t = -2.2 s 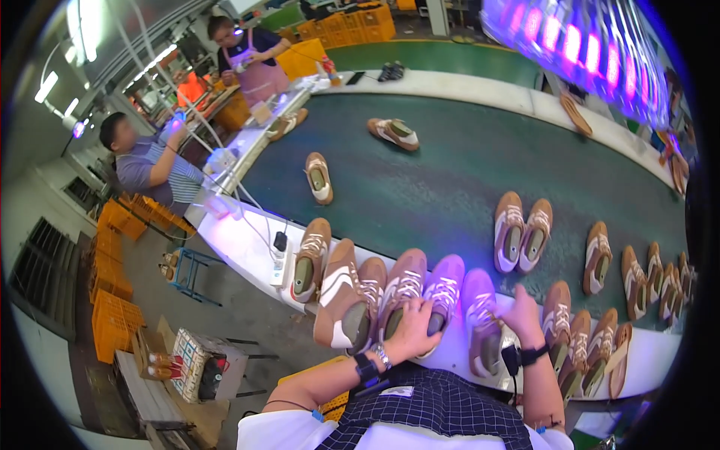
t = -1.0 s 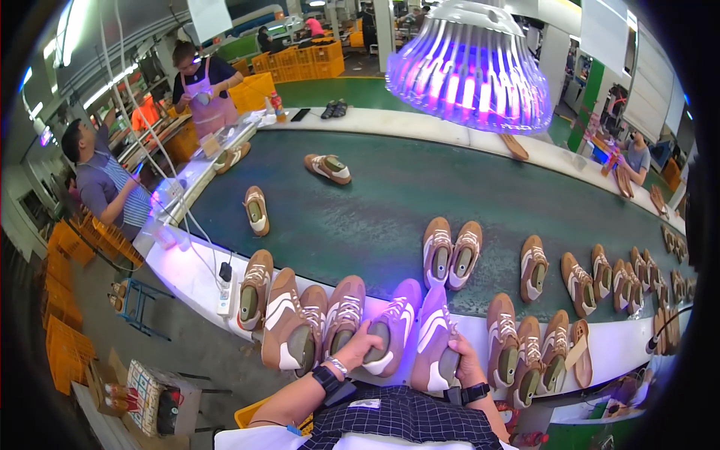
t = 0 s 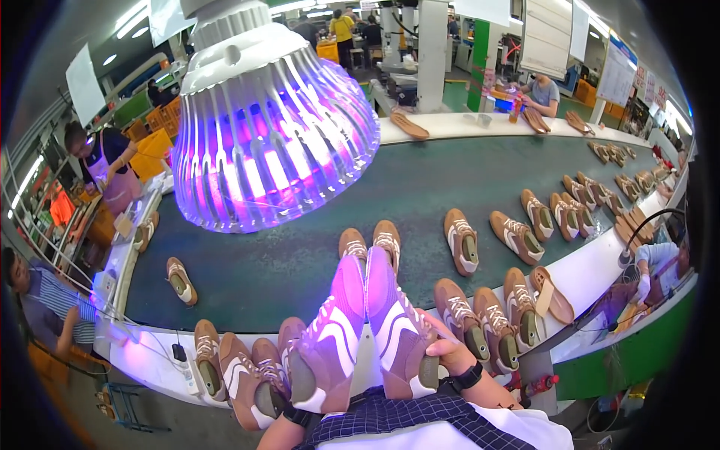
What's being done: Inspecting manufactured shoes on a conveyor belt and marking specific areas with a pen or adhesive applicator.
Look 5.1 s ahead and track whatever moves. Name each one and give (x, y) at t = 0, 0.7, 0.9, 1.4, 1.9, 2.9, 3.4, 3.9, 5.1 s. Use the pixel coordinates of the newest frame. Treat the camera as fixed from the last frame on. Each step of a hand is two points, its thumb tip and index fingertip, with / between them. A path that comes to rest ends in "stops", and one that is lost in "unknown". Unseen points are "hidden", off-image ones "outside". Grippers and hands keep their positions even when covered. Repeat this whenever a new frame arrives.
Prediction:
brown sneaker with white stripes: (332, 335) (335, 332) (340, 342) (327, 319) (319, 318) (316, 320) (313, 325) stops
brown sneaker with white stripes: (399, 326) (374, 320) (391, 334) (429, 299) (428, 299) (430, 303) stops
left hand: (316, 342)/(338, 329) (297, 354)/(332, 335) (316, 351)/(332, 338) (301, 323)/(314, 301) (307, 323)/(311, 308) (310, 324)/(311, 311) (310, 326)/(309, 314) (307, 327)/(309, 317) (306, 331)/(307, 318)
right hand: (432, 349)/(408, 314) (407, 325)/(376, 311) (405, 334)/(382, 331) (454, 286)/(433, 274) (442, 295)/(430, 282) (439, 302)/(429, 290) (435, 306)/(429, 294) (427, 304)/(420, 295) (431, 308)/(423, 297)

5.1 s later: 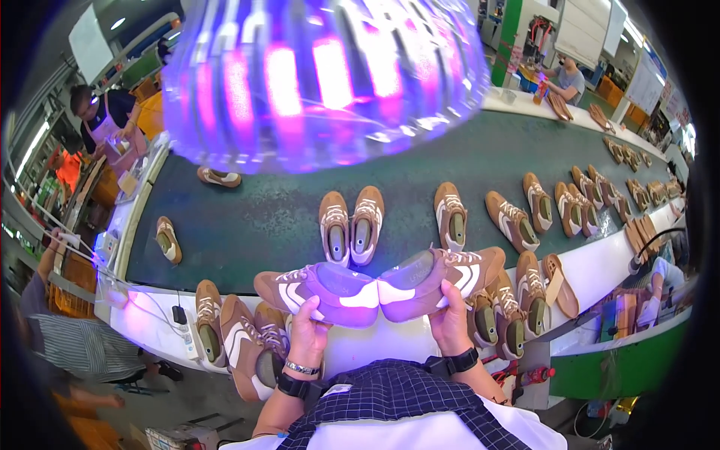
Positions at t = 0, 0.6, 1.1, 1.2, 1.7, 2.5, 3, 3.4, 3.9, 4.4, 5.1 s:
brown sneaker with white stripes: (319, 294) (245, 222) stops
brown sneaker with white stripes: (439, 281) (389, 258) (351, 214) (344, 206) (314, 171) stops
brown sneaker with white stripes: (334, 227) (334, 227) (328, 229) (326, 229) (321, 230) (352, 292) (350, 280) (359, 310) (335, 300) (317, 287) (323, 289)
brown sneaker with white stripes: (366, 224) (366, 224) (376, 237) (378, 239) (389, 253) (415, 288) (440, 279) (412, 306) (437, 292) (440, 276) (441, 280)
left hand: (315, 298)/(315, 284) (261, 256)/(268, 259) (300, 271)/(300, 267) (315, 257)/(307, 253) (329, 248)/(310, 233) (330, 342)/(335, 315) (309, 315)/(328, 283) (337, 320)/(359, 307) (304, 308)/(344, 290) (295, 287)/(307, 270) (302, 287)/(314, 273)
right hand: (448, 284)/(440, 270) (405, 238)/(381, 240) (344, 229)/(373, 221) (344, 240)/(369, 233) (395, 267)/(391, 265) (447, 324)/(423, 290) (479, 314)/(456, 281) (442, 316)/(414, 303) (467, 307)/(423, 282) (454, 277)/(440, 265) (451, 281)/(435, 271)

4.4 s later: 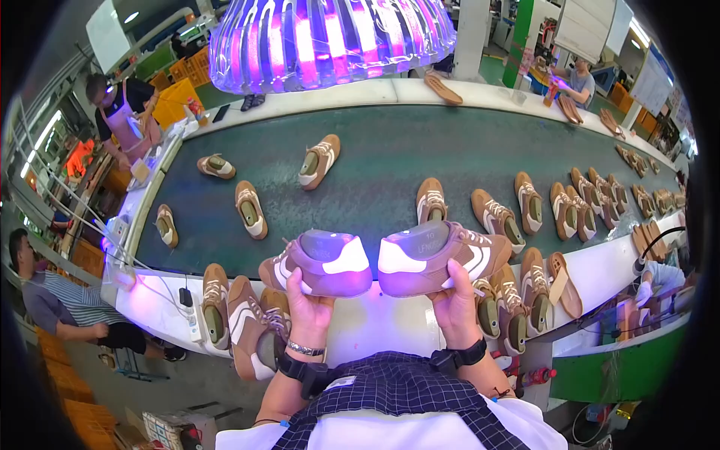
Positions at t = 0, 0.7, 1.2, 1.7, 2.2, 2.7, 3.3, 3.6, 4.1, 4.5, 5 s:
brown sneaker with white stripes: (318, 264) (323, 267) (330, 269) (348, 306) (371, 293) stops
brown sneaker with white stripes: (441, 259) (442, 264) (435, 268) (431, 288) (427, 306) (429, 292) (427, 281) (426, 285) (439, 302) (424, 296) (401, 294)
thin white marking pen: hidden hidden hidden hidden hidden (459, 336) (456, 313) (455, 311) (478, 320) (486, 308) (475, 282)
left hand: (297, 267)/(310, 253) (304, 268)/(317, 257) (310, 268)/(321, 257) (340, 295)/(354, 288) (378, 331)/(358, 274) (427, 318)/(429, 258) (400, 385)/(441, 282) outside/(511, 382) (417, 377)/(466, 267) (422, 317)/(433, 271) (408, 316)/(404, 273)
right hand: (455, 261)/(441, 251) (452, 266)/(436, 257) (450, 270)/(437, 261) (456, 282)/(431, 277) (453, 299)/(425, 291) (445, 323)/(463, 277) (428, 313)/(453, 290) (428, 310)/(454, 289) (449, 325)/(469, 298) (459, 311)/(474, 290) (449, 277)/(437, 271)

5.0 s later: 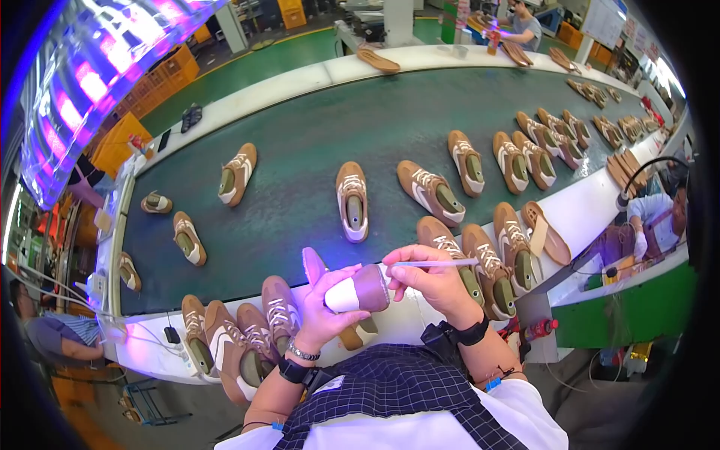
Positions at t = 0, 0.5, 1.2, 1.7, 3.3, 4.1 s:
brown sneaker with white stripes: (359, 291) (341, 286) (344, 294) (343, 295) stops
thin white marking pen: (434, 263) (407, 237) (403, 237) (400, 238) (410, 253) (412, 262)
left hand: (371, 314)/(355, 269) (354, 315)/(334, 273) (345, 320)/(336, 282) (349, 320)/(336, 284) (353, 321)/(333, 278) (350, 321)/(331, 272)
right hand: (401, 264)/(387, 261) (373, 252)/(374, 253) (366, 257)/(368, 259) (364, 258)/(368, 261) (368, 266)/(372, 266) (369, 272)/(373, 272)

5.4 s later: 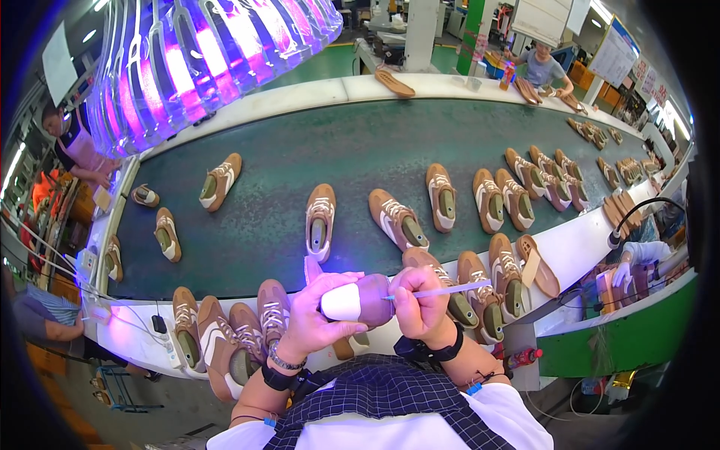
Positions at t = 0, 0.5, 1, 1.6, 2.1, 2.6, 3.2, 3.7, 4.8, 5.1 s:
brown sneaker with white stripes: (333, 306) (333, 306) (333, 306) (333, 306) (333, 306) (333, 306) (334, 309) (291, 287) (295, 288) (287, 289)
brown sneaker with white stripes: (358, 301) (358, 300) (360, 302) (362, 305) (363, 308) (407, 298) (420, 294) (420, 270) (421, 278) (423, 278)
thin white marking pen: (439, 291) (440, 317) (444, 285) (441, 283) (448, 277) hidden hidden hidden hidden hidden
right hand: (395, 289)/(400, 289) (393, 307)/(400, 305) (409, 285)/(410, 286) (400, 286)/(401, 289) (425, 280)/(424, 285) (445, 298)/(413, 295) (449, 282)/(404, 281) (431, 276)/(413, 262) (427, 284)/(410, 272) (425, 287)/(408, 276)

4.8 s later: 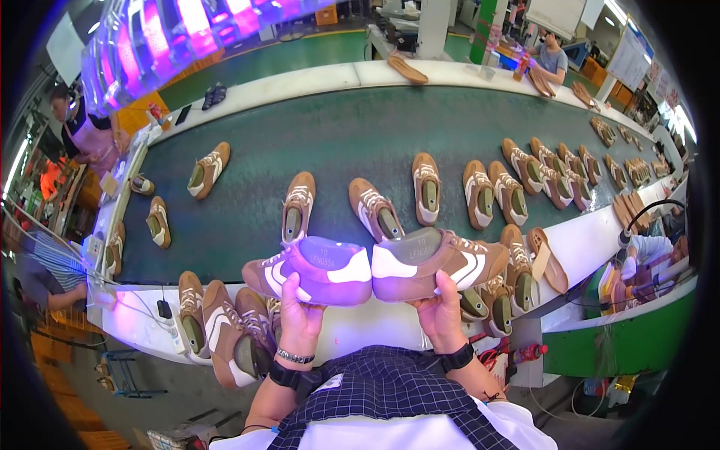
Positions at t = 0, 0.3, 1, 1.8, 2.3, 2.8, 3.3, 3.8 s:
brown sneaker with white stripes: (311, 272) (302, 273) (330, 299) (354, 317) stops
brown sneaker with white stripes: (436, 265) (438, 265) (423, 294) (422, 308) (419, 263) (410, 251) (423, 257) (431, 260)
brown sneaker with white stripes: (298, 207) (298, 207) (298, 207) (283, 211) (292, 230) (342, 263) (313, 278) (307, 270)
left hand: (293, 273)/(303, 261) (290, 274)/(295, 258) (331, 294)/(338, 287) (293, 226)/(283, 214) (291, 263)/(298, 230) (309, 305)/(316, 248) (302, 272)/(316, 250) (307, 266)/(314, 253)
right hand: (443, 272)/(425, 260) (440, 275)/(423, 263) (445, 283)/(412, 290) (441, 302)/(419, 303) (441, 285)/(417, 266) (436, 270)/(400, 255) (438, 260)/(419, 244) (440, 263)/(419, 253)

